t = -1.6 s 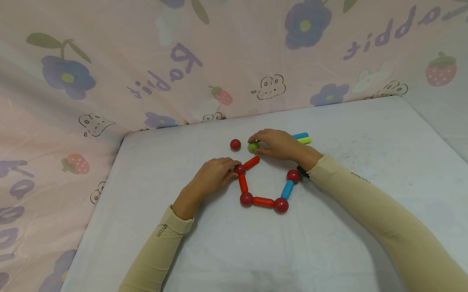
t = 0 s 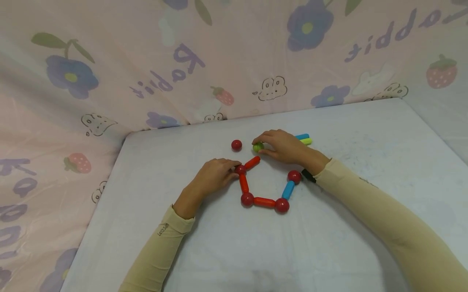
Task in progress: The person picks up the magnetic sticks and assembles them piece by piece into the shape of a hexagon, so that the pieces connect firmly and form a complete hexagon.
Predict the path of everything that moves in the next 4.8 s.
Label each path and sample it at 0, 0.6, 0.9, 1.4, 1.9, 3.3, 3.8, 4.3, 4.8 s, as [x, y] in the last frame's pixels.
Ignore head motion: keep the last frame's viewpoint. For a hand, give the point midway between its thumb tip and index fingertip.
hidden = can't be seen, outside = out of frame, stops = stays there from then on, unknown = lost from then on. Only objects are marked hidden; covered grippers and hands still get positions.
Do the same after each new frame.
right hand: [258, 150] [262, 153] [262, 155] [262, 156] [262, 155] [305, 147] [310, 149] stops

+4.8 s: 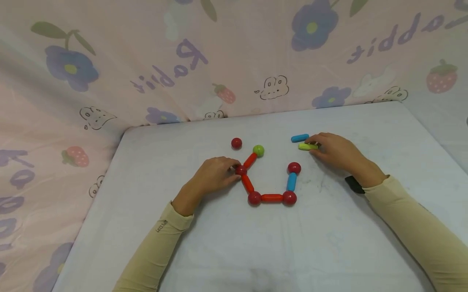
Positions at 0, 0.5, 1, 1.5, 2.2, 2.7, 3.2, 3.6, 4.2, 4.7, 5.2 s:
lime green magnetic stick: [308, 147] [307, 147] [305, 145] [296, 148] [281, 151] [275, 153] [272, 154] stops
left hand: [242, 173] [242, 173] [242, 173] [242, 174] [243, 174] [243, 174] [243, 175] [244, 175] [245, 176] [245, 177] [248, 163]
right hand: [313, 149] [313, 150] [312, 148] [301, 150] [286, 154] [279, 155] [276, 156] [275, 157] [277, 158] [291, 162] [297, 165]

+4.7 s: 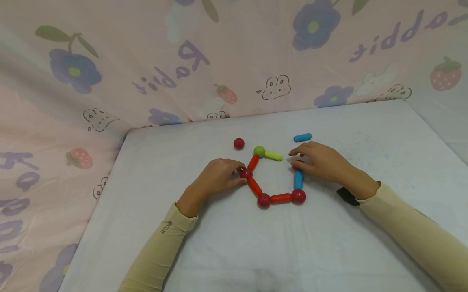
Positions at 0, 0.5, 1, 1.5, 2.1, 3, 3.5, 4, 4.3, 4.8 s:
green magnetic ball: [260, 151] [260, 151] [261, 150] [256, 155] [249, 160] [243, 167] [238, 170] stops
lime green magnetic stick: [273, 156] [273, 156] [274, 155] [270, 158] [264, 160] [256, 164] [251, 165] stops
red and blue chain of magnetic sticks and balls: [282, 198] [283, 197] [283, 197] [288, 199] stops
left hand: [248, 177] [250, 163] [265, 152] [261, 156] [252, 161] [244, 169] [239, 172] stops
right hand: [294, 162] [300, 165] [300, 165] [301, 164] [300, 162] [290, 161] [286, 161] [274, 150] [267, 145] [251, 141]

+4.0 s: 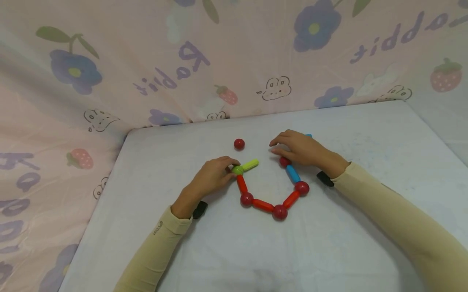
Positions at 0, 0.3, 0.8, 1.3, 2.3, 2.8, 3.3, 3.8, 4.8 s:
red magnetic ball: [239, 144] [239, 144] [239, 144] [240, 145] [244, 146] [248, 145] [253, 146] [257, 147] [261, 153]
right hand: [274, 150] [267, 145] [251, 142] [243, 147] [244, 149] [248, 148] [254, 149] [256, 149] [261, 156]

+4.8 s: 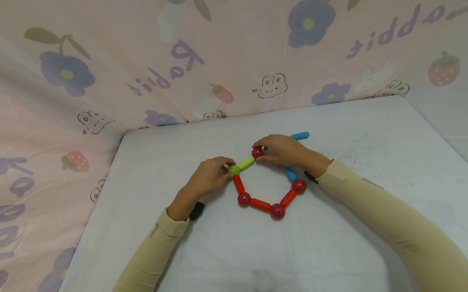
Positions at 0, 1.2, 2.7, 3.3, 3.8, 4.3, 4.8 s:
red and blue chain of magnetic sticks and balls: [289, 198] [289, 197] [297, 195] stops
right hand: [258, 155] [263, 155] [289, 157] [300, 141] [304, 140] [308, 141] [310, 143]

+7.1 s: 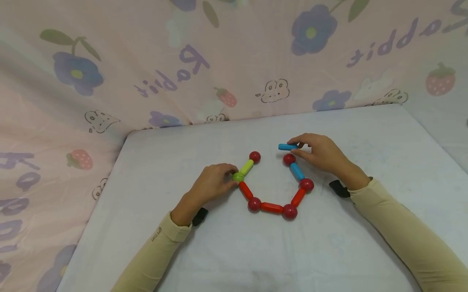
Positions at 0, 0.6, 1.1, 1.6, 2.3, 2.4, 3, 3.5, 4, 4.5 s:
blue magnetic stick: [287, 147] [280, 152] [275, 155] [273, 157] [269, 157] [269, 157] [272, 157] stops
left hand: [239, 180] [240, 179] [239, 179] [239, 179] [240, 180] [240, 180] [242, 179] [242, 179] [243, 179] [263, 200]
right hand: [294, 150] [286, 154] [280, 157] [278, 159] [275, 160] [275, 161] [277, 161] [279, 160] [283, 160] [289, 160]

